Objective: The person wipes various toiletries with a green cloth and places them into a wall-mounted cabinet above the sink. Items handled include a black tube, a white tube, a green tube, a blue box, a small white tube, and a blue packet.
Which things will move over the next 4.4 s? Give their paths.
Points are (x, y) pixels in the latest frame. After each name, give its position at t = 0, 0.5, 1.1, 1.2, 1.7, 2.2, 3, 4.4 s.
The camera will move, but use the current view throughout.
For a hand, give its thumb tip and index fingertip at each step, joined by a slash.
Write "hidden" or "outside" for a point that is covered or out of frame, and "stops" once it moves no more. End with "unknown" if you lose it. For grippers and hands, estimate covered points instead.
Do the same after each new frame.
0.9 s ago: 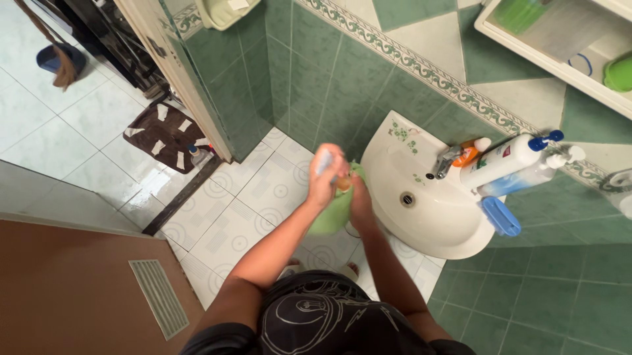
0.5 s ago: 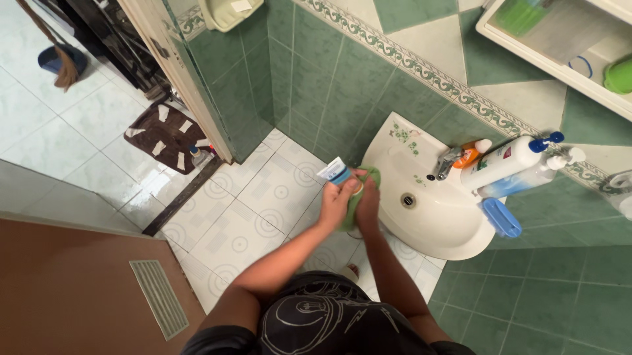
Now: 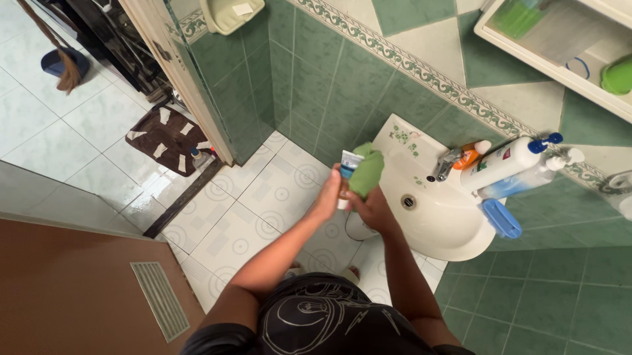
green cloth: (366, 171) (368, 171) (366, 177) (375, 188) (373, 177) (377, 185) (369, 191) (434, 187)
small blue, white and orange tube: (347, 173) (352, 181) (356, 174) (357, 173) (361, 167) (364, 171) (368, 154) (424, 159)
left hand: (333, 169)/(348, 168) (366, 196)/(358, 189) (370, 203)/(353, 190) (373, 207)/(359, 185) (353, 175)/(355, 157) (368, 175)/(366, 155) (368, 157)/(369, 143) (431, 161)/(431, 162)
right hand: (355, 195)/(358, 177) (350, 177)/(363, 166) (358, 174)/(361, 168) (380, 161)/(377, 160) (368, 180)/(365, 174) (387, 176)/(378, 165) (372, 181)/(371, 167) (432, 191)/(431, 181)

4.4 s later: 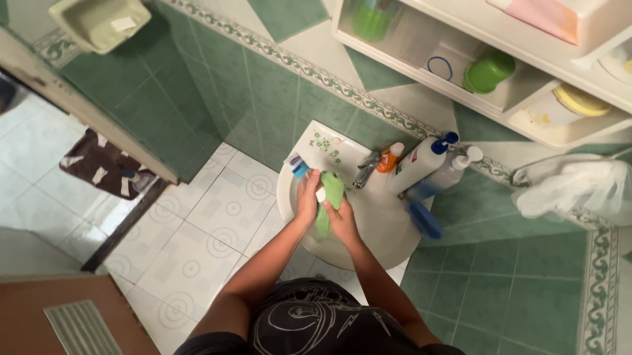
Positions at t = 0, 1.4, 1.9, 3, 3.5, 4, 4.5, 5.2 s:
green cloth: (330, 197) (381, 39) (391, 59) (382, 215) (341, 201) (328, 209) (340, 208) (335, 215)
small blue, white and orange tube: (303, 173) outside outside hidden hidden hidden hidden hidden
slim white plastic brush: hidden hidden hidden hidden (310, 186) (320, 183) (336, 177) (313, 145)
left hand: (314, 173)/(321, 173) outside outside (316, 173)/(320, 161) (315, 185)/(321, 183) (323, 184)/(329, 184) (340, 177)/(340, 179) (308, 142)/(319, 145)
right hand: (326, 202)/(327, 191) (393, 7)/outside (405, 32)/outside (402, 223)/(407, 200) (342, 224)/(346, 195) (323, 195)/(328, 191) (341, 193)/(340, 189) (341, 206)/(342, 199)

